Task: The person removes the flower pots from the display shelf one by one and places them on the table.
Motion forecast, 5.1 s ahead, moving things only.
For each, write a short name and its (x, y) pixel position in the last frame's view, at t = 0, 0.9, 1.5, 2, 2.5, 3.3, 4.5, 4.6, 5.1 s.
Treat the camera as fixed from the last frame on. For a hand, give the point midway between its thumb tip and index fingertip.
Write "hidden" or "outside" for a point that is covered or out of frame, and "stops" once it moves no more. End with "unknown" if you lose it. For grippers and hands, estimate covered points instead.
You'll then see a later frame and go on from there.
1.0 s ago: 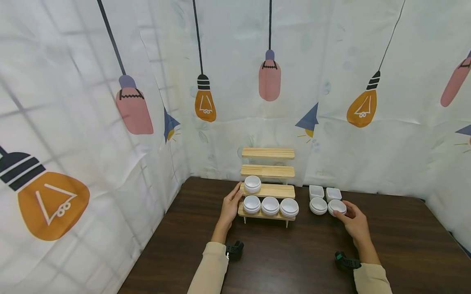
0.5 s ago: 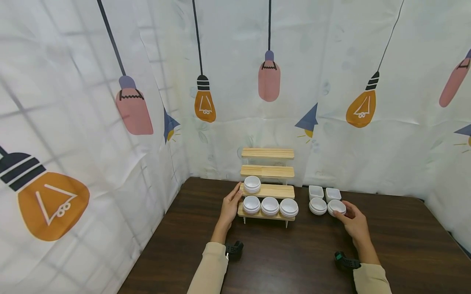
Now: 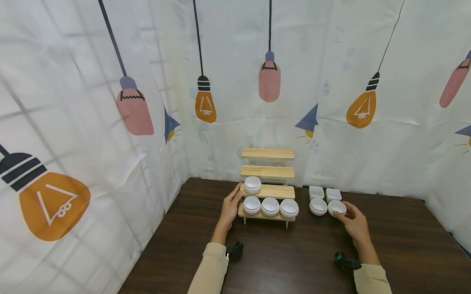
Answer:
right hand: (334, 208) (341, 199) (301, 193) (274, 190) (259, 184) (248, 182) stops

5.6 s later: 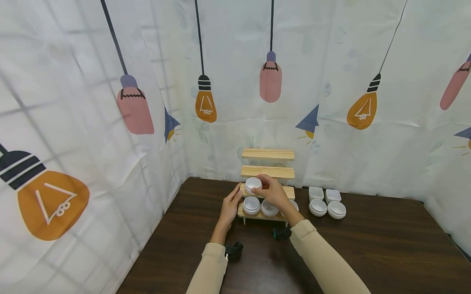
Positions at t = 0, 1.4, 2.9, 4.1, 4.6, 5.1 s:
round white flower pot: (253, 185) (258, 185) (271, 185) (286, 188) (291, 189) (298, 192)
right hand: (246, 184) (251, 183) (265, 184) (280, 188) (286, 189) (293, 192)

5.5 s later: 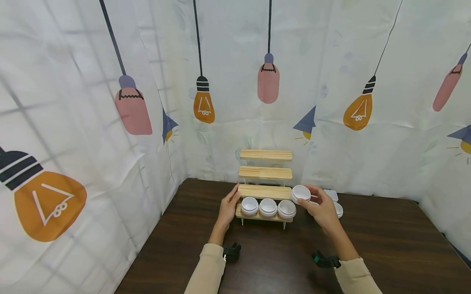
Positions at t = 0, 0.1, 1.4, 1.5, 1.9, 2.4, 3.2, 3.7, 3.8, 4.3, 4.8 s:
round white flower pot: (300, 194) (301, 194) (311, 206) (312, 206) (315, 208) (318, 211) (320, 216) (318, 219) stops
right hand: (295, 194) (296, 194) (308, 206) (308, 207) (310, 208) (314, 212) (316, 217) (314, 220) stops

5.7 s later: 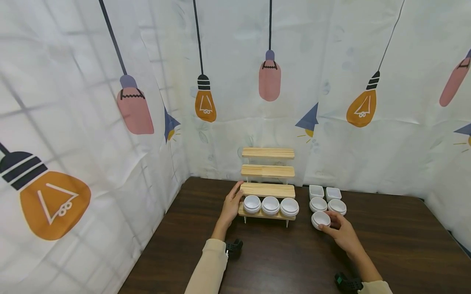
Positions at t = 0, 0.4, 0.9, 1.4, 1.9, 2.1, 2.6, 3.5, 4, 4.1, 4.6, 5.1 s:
right hand: (316, 221) (317, 221) (321, 218) (311, 210) (294, 208) (290, 208) (286, 207) stops

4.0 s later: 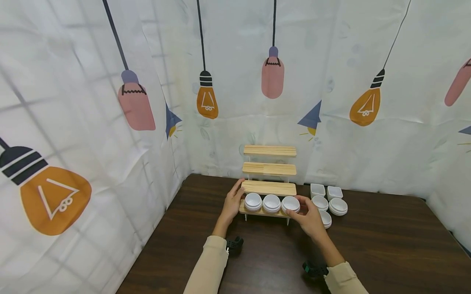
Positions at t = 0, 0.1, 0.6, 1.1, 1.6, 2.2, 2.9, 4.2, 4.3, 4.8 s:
round white flower pot: (291, 205) (291, 205) (291, 206) (292, 206) (293, 207) (295, 208) (304, 209) (323, 211) (324, 211) (329, 211)
right hand: (284, 205) (284, 206) (285, 206) (286, 206) (286, 207) (288, 208) (298, 209) (318, 211) (319, 211) (325, 212)

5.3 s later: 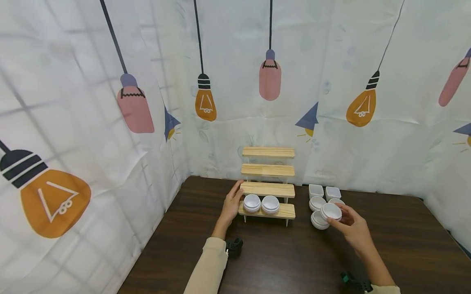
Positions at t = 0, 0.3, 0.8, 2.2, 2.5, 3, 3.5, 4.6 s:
round white flower pot: (331, 212) (335, 213) (340, 216) (340, 222) stops
right hand: (326, 213) (330, 213) (336, 216) (336, 223) (336, 223) (336, 222) (336, 222) (332, 212)

